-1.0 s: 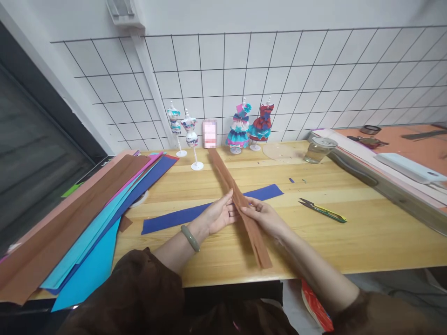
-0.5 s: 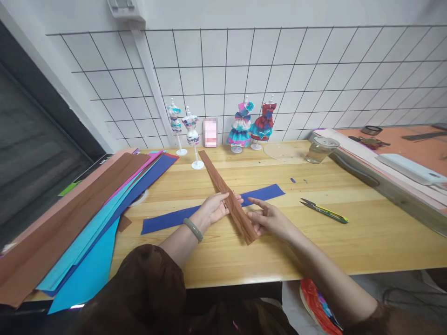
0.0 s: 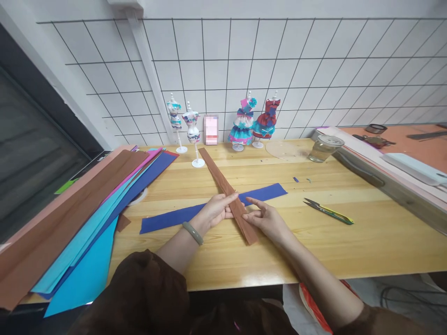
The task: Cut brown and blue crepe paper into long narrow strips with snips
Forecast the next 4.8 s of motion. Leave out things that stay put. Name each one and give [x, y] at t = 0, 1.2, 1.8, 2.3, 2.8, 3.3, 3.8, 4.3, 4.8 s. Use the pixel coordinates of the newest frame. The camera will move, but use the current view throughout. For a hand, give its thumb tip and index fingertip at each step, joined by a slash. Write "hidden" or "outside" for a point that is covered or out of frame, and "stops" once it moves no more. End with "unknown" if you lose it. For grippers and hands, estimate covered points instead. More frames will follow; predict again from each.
brown crepe paper strip: [230, 195] [234, 204] [234, 203] [234, 205] [233, 204] [233, 205] [233, 202] stops
left hand: [238, 194]/[240, 199] [230, 191]/[233, 193] [228, 193]/[230, 194] [229, 194]/[231, 194] [231, 194]/[229, 196] [236, 195]/[233, 199] [237, 201]/[230, 204] [239, 199]/[233, 202] [239, 201]/[232, 198]
right hand: [243, 215]/[247, 198] [243, 213]/[243, 202] [243, 215]/[243, 205] [243, 216]/[242, 207] [242, 213]/[240, 208] [236, 201]/[237, 206] [237, 198]/[239, 201] [238, 197]/[241, 187] [239, 197]/[240, 187]

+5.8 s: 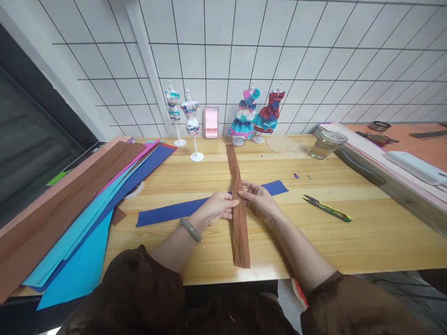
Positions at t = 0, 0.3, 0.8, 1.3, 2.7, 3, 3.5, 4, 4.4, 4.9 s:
brown crepe paper strip: [237, 195] [236, 192] [221, 178] [217, 180] [213, 174] [214, 177] [210, 171] [216, 170] [207, 168] [207, 169]
yellow and black snips: [328, 208] [328, 208] [328, 208] [328, 208] [318, 204] [324, 206] [246, 188] [246, 188] [239, 198] [238, 202]
left hand: [244, 202]/[242, 204] [240, 196]/[242, 197] [224, 179]/[226, 179] [227, 184]/[227, 186] [231, 188]/[229, 189] [232, 190]/[232, 190] [227, 184]/[225, 185] [232, 186]/[234, 190] [223, 178]/[222, 183] [218, 178]/[221, 179]
right hand: [239, 193]/[239, 184] [241, 190]/[240, 184] [235, 203]/[237, 206] [235, 207]/[236, 215] [309, 205]/[305, 202] [329, 216]/[324, 215] [233, 194]/[235, 194] [231, 197]/[241, 205] [242, 186]/[233, 202] [236, 192]/[233, 209]

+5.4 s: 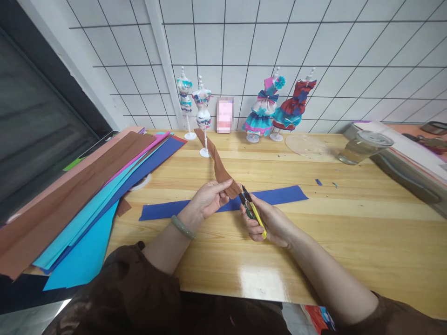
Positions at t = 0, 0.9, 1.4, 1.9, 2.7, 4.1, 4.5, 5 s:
brown crepe paper strip: [220, 168] [222, 169] [223, 170] [223, 169] [226, 170] [229, 172] stops
left hand: [234, 183]/[236, 184] [235, 184]/[239, 185] [237, 185]/[242, 185] [238, 185]/[241, 184] [240, 188]/[244, 187] [245, 193]/[246, 185] [248, 197]/[247, 182] [241, 184]/[246, 186]
right hand: [250, 193]/[244, 212] [250, 194]/[245, 212] [252, 192]/[248, 210] [250, 193]/[248, 210] [250, 192]/[249, 210] [252, 192]/[251, 212] [253, 191]/[259, 215] [252, 190]/[259, 214]

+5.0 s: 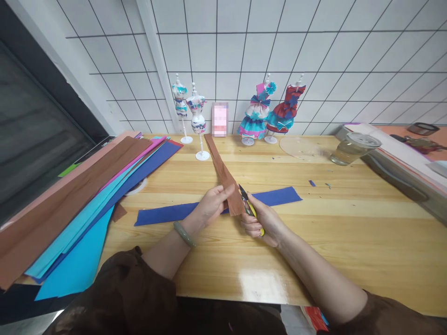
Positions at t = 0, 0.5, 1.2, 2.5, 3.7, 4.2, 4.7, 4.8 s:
brown crepe paper strip: [224, 175] [222, 175] [222, 175] [226, 178] [226, 180] [221, 179] [213, 179] [213, 179]
yellow and black snips: [250, 207] [248, 207] [247, 210] [250, 208] [254, 200] [246, 209] [245, 218] [246, 218]
left hand: [234, 187]/[240, 188] [233, 187]/[238, 188] [235, 188]/[239, 188] [241, 192]/[242, 186] [233, 187]/[237, 188] [228, 182]/[230, 184] [216, 178]/[216, 176] [217, 178]/[217, 175]
right hand: [246, 192]/[253, 216] [245, 193]/[247, 214] [243, 194]/[248, 216] [246, 192]/[250, 214] [237, 204]/[242, 211] [246, 195]/[238, 211] [241, 201]/[239, 222] [241, 201]/[239, 221]

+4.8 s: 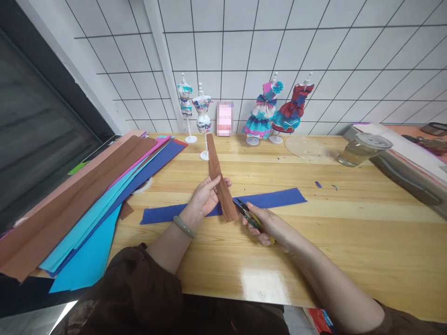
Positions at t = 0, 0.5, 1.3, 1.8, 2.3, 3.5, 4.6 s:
brown crepe paper strip: [219, 180] [227, 182] [230, 183] [233, 183] [232, 184] [234, 186] [236, 186]
yellow and black snips: [251, 219] [254, 212] [257, 210] stops
left hand: [222, 178]/[222, 176] [234, 185]/[237, 183] [241, 191]/[243, 185] [245, 192]/[247, 192] [244, 194]/[242, 182] [248, 197]/[245, 183] [242, 189]/[241, 181]
right hand: [247, 202]/[244, 222] [251, 198]/[246, 217] [254, 194]/[248, 212] [254, 194]/[248, 212] [256, 194]/[251, 213] [252, 196]/[253, 213] [253, 194]/[249, 212]

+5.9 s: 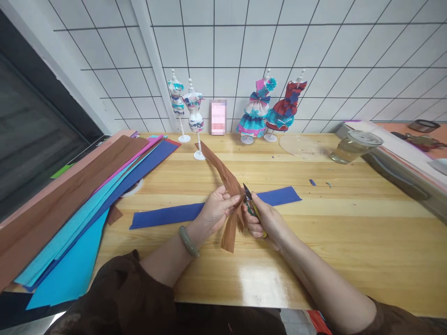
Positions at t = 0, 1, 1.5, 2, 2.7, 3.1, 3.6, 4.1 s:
left hand: [243, 198]/[242, 184] [241, 192]/[242, 187] [235, 188]/[240, 190] [237, 188]/[242, 188] [240, 192]/[241, 184] [228, 182]/[237, 181] [236, 188]/[242, 186] [238, 189]/[241, 187]

